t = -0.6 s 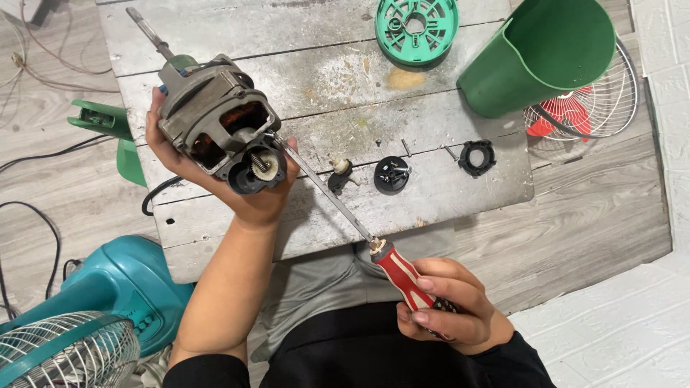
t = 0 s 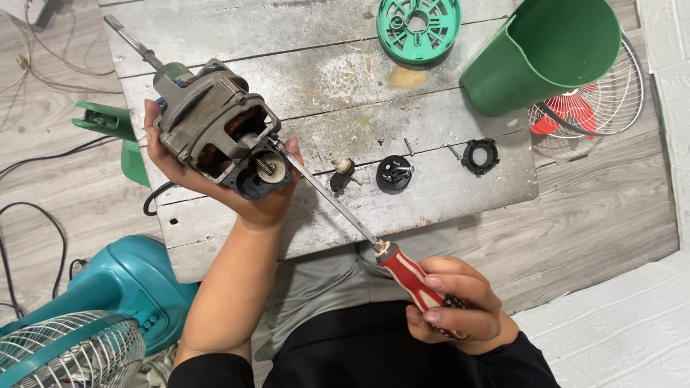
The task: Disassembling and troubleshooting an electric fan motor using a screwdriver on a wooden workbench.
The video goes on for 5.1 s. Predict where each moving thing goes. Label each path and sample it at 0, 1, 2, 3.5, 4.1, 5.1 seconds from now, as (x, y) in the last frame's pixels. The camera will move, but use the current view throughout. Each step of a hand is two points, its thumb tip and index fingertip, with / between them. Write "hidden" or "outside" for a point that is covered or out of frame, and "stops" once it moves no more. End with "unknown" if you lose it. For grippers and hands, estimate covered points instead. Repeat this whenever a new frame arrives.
metal fan motor with shaft: (213, 127) (218, 136) (258, 105) (263, 110) (263, 110) (279, 117)
red-handled screwdriver: (379, 247) (403, 242) (458, 239) (451, 230) (451, 230) (449, 220)
left hand: (291, 141)/(162, 133) (299, 154)/(169, 146) (294, 140)/(244, 71) (335, 191)/(331, 187) (336, 189)/(334, 184) (304, 163)/(271, 79)
right hand: (409, 309)/(433, 314) (451, 302)/(477, 295) (525, 277)/(539, 263) (521, 260)/(529, 244) (518, 262)/(527, 247) (513, 260)/(524, 247)

